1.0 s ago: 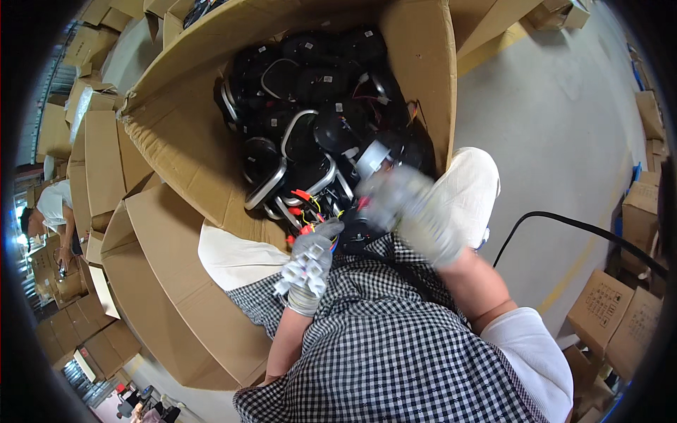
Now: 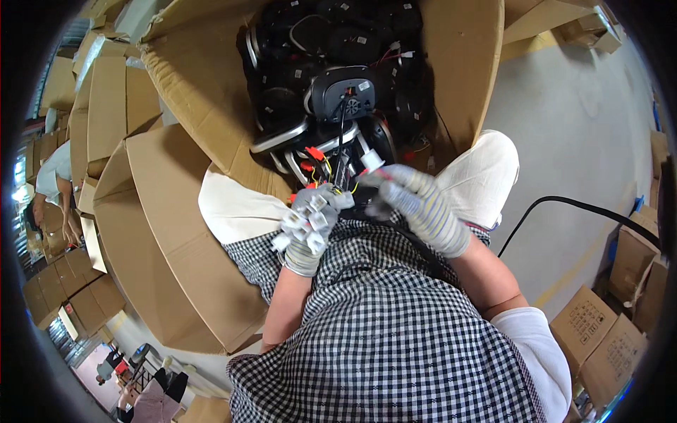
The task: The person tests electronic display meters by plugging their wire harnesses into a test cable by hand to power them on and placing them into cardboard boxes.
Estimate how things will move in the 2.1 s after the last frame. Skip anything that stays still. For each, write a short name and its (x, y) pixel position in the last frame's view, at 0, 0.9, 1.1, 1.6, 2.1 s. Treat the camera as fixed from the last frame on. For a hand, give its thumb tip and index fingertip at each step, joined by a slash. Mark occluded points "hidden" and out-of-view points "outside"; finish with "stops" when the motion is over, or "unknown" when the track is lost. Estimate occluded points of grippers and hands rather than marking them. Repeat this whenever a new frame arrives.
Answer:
bunch of display meters with wire harnesses and white connectors: (323, 185) (321, 186) (316, 190) (321, 221) (312, 172)
black display meter with silver rim: (344, 93) (333, 98) (334, 102) (310, 118) (314, 115)
black test cable with white plug: (421, 252) (409, 236) (403, 227) (404, 244) (419, 229)
left hand: (327, 200)/(332, 193) (326, 208)/(339, 203) (332, 218)/(337, 207) (350, 234)/(353, 228) (313, 187)/(304, 170)
right hand: (384, 185)/(364, 183) (365, 208)/(366, 228) (357, 176)/(354, 189) (318, 176)/(309, 155) (401, 219)/(386, 226)

